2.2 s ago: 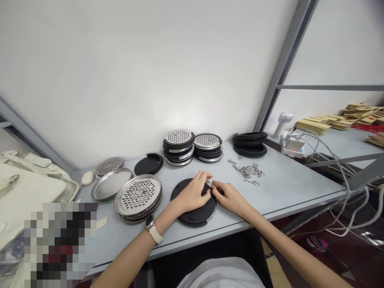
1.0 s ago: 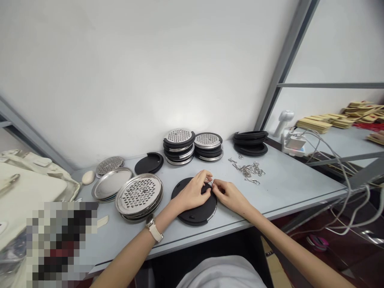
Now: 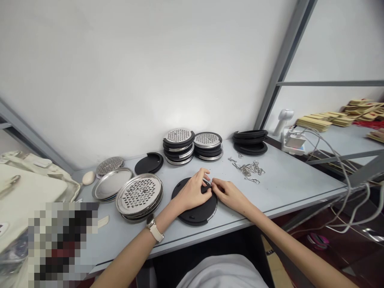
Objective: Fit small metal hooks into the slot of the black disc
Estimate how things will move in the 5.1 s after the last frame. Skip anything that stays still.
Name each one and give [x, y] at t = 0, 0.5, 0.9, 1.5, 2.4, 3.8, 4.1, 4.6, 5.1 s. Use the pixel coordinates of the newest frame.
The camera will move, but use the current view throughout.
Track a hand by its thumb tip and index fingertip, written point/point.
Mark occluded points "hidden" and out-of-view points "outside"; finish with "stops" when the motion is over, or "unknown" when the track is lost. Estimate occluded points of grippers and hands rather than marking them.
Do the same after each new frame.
left hand: [209, 190]/[212, 175] [210, 190]/[212, 174] [210, 191]/[211, 175] [208, 190]/[213, 179] [208, 190]/[214, 180] [208, 182]/[211, 180] [207, 181]/[209, 177] [209, 187]/[207, 183] [207, 189]/[205, 189]
right hand: [213, 185]/[217, 193] [213, 186]/[219, 193] [213, 186]/[219, 193] [213, 186]/[219, 193] [213, 183]/[218, 191] [213, 181]/[212, 187] [211, 182]/[211, 186] [213, 183]/[219, 190] [214, 187]/[220, 192]

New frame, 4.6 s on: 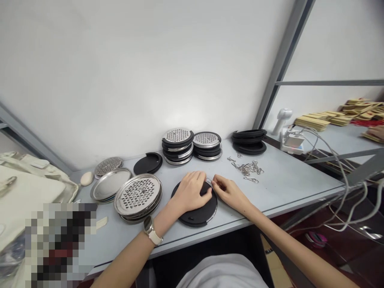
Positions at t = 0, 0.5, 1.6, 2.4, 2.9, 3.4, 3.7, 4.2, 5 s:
left hand: [208, 187]/[206, 183] [206, 188]/[204, 188] [206, 189]/[212, 181] stops

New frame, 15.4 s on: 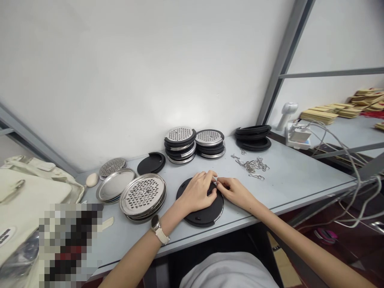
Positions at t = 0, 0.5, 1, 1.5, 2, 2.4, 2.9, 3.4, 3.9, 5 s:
left hand: [214, 189]/[218, 180] [212, 186]/[216, 177] [212, 186]/[215, 177] [211, 186]/[216, 177] [208, 183]/[212, 175] [211, 187]/[215, 176] [212, 187]/[211, 184] [213, 187]/[213, 183] [213, 187]/[214, 183] [212, 186]/[215, 181]
right hand: [218, 184]/[224, 192] [216, 184]/[221, 191] [216, 184]/[221, 191] [216, 183]/[223, 190] [216, 179]/[222, 187] [217, 180]/[217, 184] [217, 179]/[220, 187] stops

